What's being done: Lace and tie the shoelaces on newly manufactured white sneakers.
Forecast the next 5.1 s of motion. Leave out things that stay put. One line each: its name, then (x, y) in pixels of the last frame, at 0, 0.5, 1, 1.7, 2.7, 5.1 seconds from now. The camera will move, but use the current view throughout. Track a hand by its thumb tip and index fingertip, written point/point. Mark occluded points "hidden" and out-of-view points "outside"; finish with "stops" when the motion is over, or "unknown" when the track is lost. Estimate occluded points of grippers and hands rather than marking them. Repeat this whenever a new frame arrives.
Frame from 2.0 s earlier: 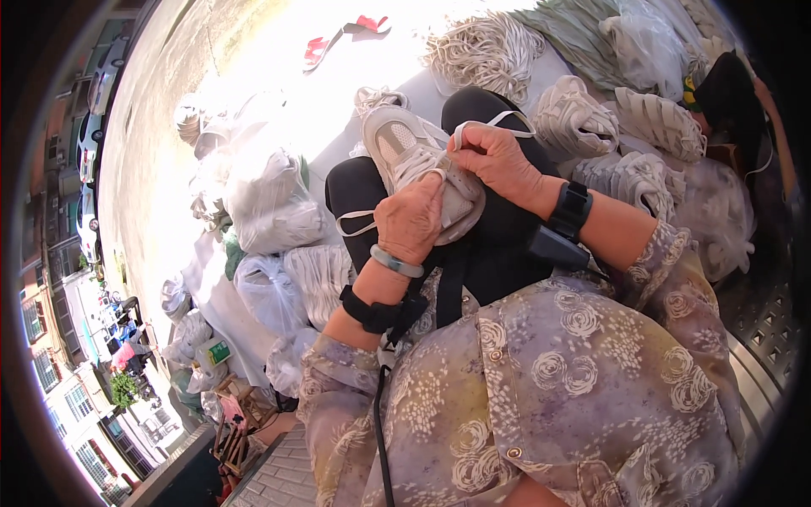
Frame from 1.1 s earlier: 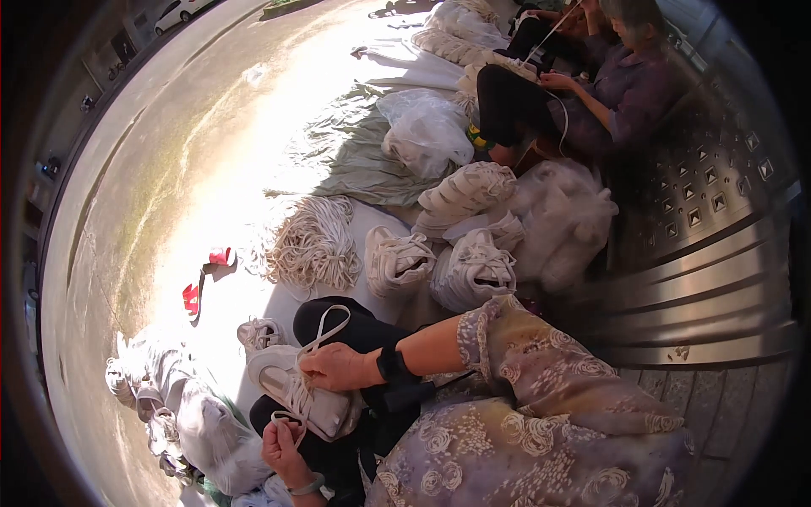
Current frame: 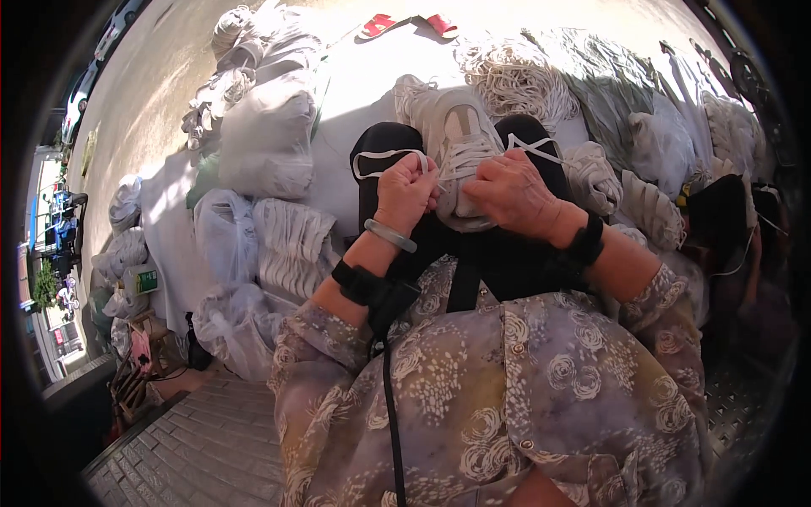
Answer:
white shoelace: (461, 160) (464, 156) (466, 156) (463, 153) (469, 161) (486, 161)
left hand: (437, 169)/(436, 171) (436, 160)/(437, 157) (447, 163)/(443, 157) (459, 199)/(442, 174) (452, 201)/(441, 175) (483, 179)/(478, 167)
right hand: (482, 198)/(472, 191) (479, 191)/(471, 182) (474, 189)/(467, 179) (466, 177)/(460, 171) (578, 203)/(586, 207) (502, 178)/(499, 170)

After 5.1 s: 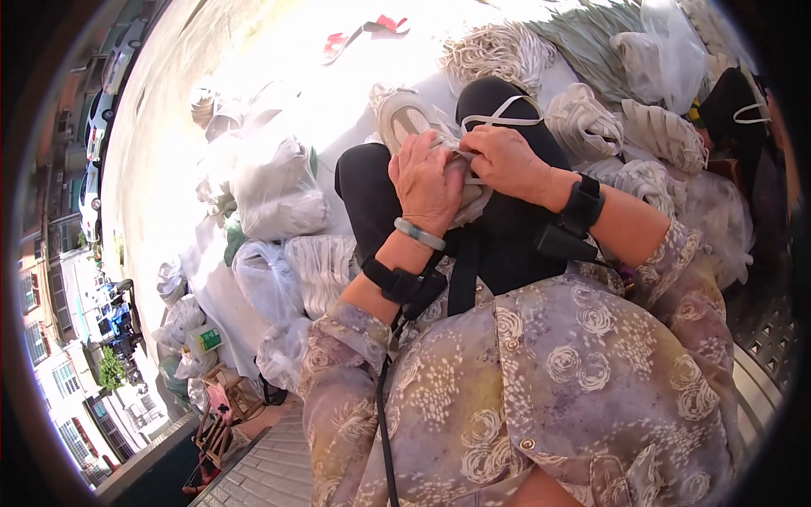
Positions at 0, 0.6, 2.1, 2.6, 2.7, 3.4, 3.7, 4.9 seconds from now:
white sneaker upper with laces: (424, 146) (435, 158) stops
white shoelace: (454, 150) (440, 156) (433, 162) (436, 162) stops
left hand: (458, 167)/(449, 158) (398, 217)/(393, 212) (402, 271)/(397, 273) (353, 245)/(352, 239) (347, 262)/(345, 259) (406, 234)/(411, 253) (401, 159)/(409, 168) (406, 173)/(416, 174)
right hand: (474, 160)/(470, 153) (479, 167)/(473, 135) (488, 177)/(484, 161) (554, 135)/(553, 128) (581, 128)/(576, 120) (528, 161)/(535, 179) (471, 130)/(472, 137) (472, 152)/(483, 149)

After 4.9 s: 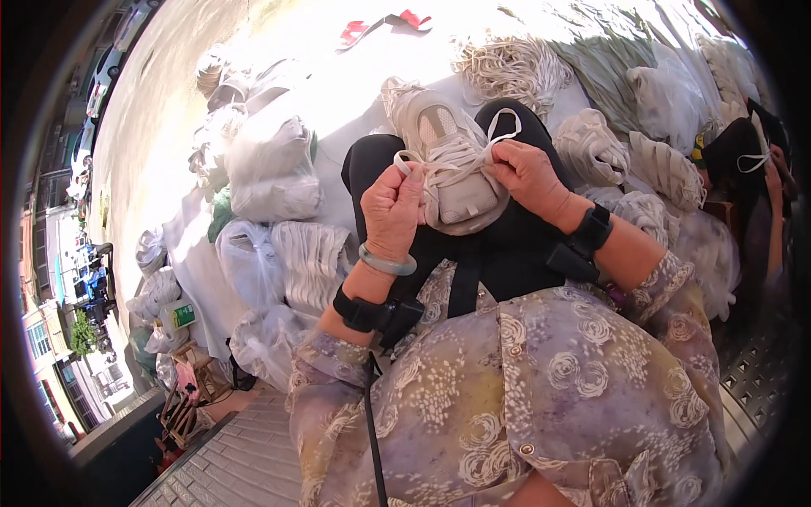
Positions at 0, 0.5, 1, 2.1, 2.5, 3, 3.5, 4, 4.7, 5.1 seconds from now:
white sneaker upper with laces: (452, 162) (448, 160) (445, 160) (442, 154) (445, 155) (456, 158) (451, 148) (446, 143) (454, 163) (459, 165)
white shoelace: (454, 160) (446, 159) (445, 161) (442, 154) (448, 154) (480, 154) (474, 150) (481, 149) (452, 166) (464, 167)
left hand: (422, 172)/(430, 175) (424, 180)/(421, 177) (428, 182)/(424, 175) (447, 192)/(441, 188) (448, 196)/(444, 187) (455, 196)/(449, 192) (476, 188)/(476, 181) (485, 181)/(481, 172) (329, 262)/(324, 255) (317, 247)/(321, 253)
right hand: (488, 162)/(499, 161) (465, 192)/(466, 184) (471, 184)/(471, 180) (449, 187)/(452, 179) (466, 183)/(464, 186) (620, 188)/(625, 189) (493, 189)/(491, 159) (499, 175)/(498, 171) (501, 188)/(490, 169) (516, 192)/(511, 176)

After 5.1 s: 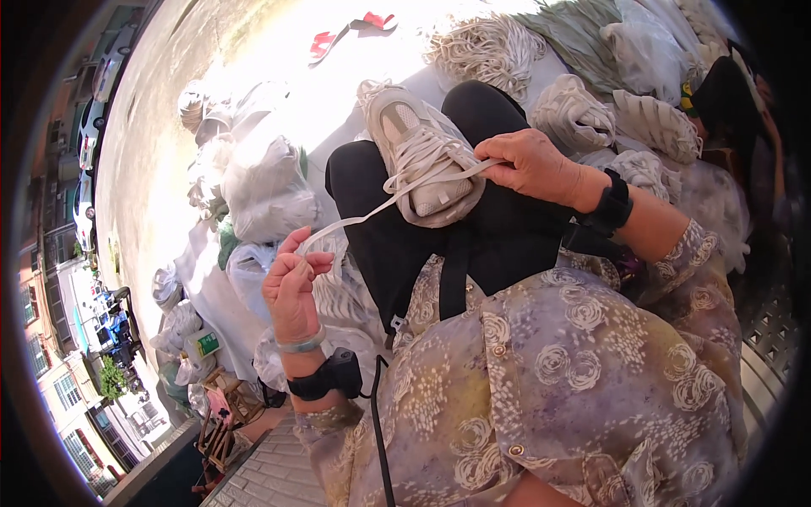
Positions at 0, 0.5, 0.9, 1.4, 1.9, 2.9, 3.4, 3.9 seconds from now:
left hand: (301, 263)/(307, 268) (280, 263)/(297, 261) (318, 255)/(313, 247) (386, 220)/(391, 232) (374, 217)/(379, 216) (386, 216)/(384, 213) (394, 190)/(392, 178) (400, 184)/(399, 169)
right hand: (488, 172)/(480, 157) (593, 129)/(592, 126) (571, 93)/(579, 105) (473, 139)/(478, 157) (468, 139)/(468, 146) (460, 153)/(469, 150) (446, 198)/(436, 197) (435, 194)/(427, 187)

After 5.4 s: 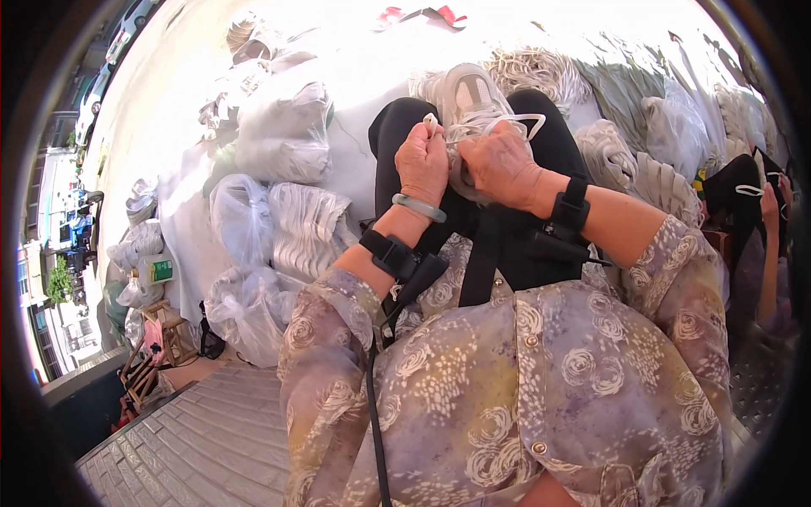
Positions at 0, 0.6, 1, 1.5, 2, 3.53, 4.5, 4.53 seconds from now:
white sneaker upper with laces: (474, 124) (484, 134) (482, 120) (478, 122) (482, 135) (485, 124) (501, 138) (498, 136)
white shoelace: (476, 125) (490, 130) (485, 126) (485, 126) (485, 134) (499, 119) (526, 142) (523, 140)
left hand: (440, 136)/(440, 130) (459, 146)/(456, 134) (500, 152)/(501, 146) (506, 153)/(505, 152) (451, 180)/(447, 184) (340, 227)/(345, 228) (442, 140)/(451, 143) (444, 138)/(452, 143)
right hand: (471, 165)/(476, 163) (548, 186)/(553, 182) (518, 164)/(526, 150) (521, 157)/(527, 157) (521, 162)/(526, 113) (530, 123)/(530, 117) (571, 151)/(557, 147) (570, 152)/(556, 147)

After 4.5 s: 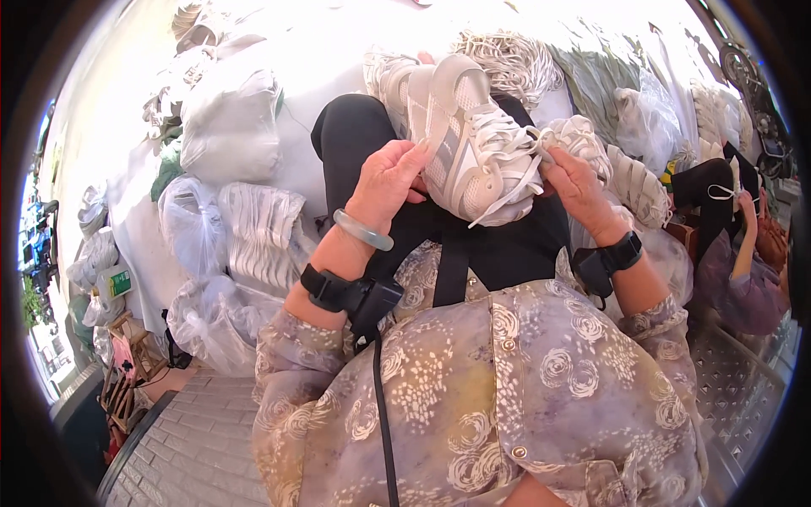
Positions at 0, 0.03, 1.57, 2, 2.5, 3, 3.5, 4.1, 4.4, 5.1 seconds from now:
white sneaker upper with laces: (479, 144) (476, 142) (543, 151) (472, 156) hidden hidden hidden hidden hidden hidden
white shoelace: (504, 147) (501, 144) (574, 156) (489, 145) hidden hidden hidden hidden hidden hidden
unlaced white sneaker upper: hidden hidden (334, 103) (416, 7) (431, 135) (435, 136) (428, 139) (422, 146) (434, 155) (418, 186)
stack of white sneaker uppers: (412, 99) (410, 97) (443, 131) (443, 131) (429, 129) (414, 128) (399, 126) (391, 118) (415, 110) (394, 142)
left hand: (413, 149)/(422, 149) (415, 146)/(423, 149) (274, 125)/(292, 105) (345, 13)/(364, 6) (371, 135)/(384, 125) (358, 131)/(366, 130) (432, 177)/(397, 152) (419, 210)/(388, 176) (428, 217)/(394, 179) (411, 231)/(396, 180)
right hand: (553, 161)/(537, 154) (552, 162)/(536, 154) (582, 154)/(563, 134) (538, 139)/(531, 124) (477, 136)/(476, 125) (497, 167)/(498, 130) (475, 160)/(471, 122) (488, 104)/(484, 111) (518, 110)/(519, 112) (503, 99)/(502, 101)

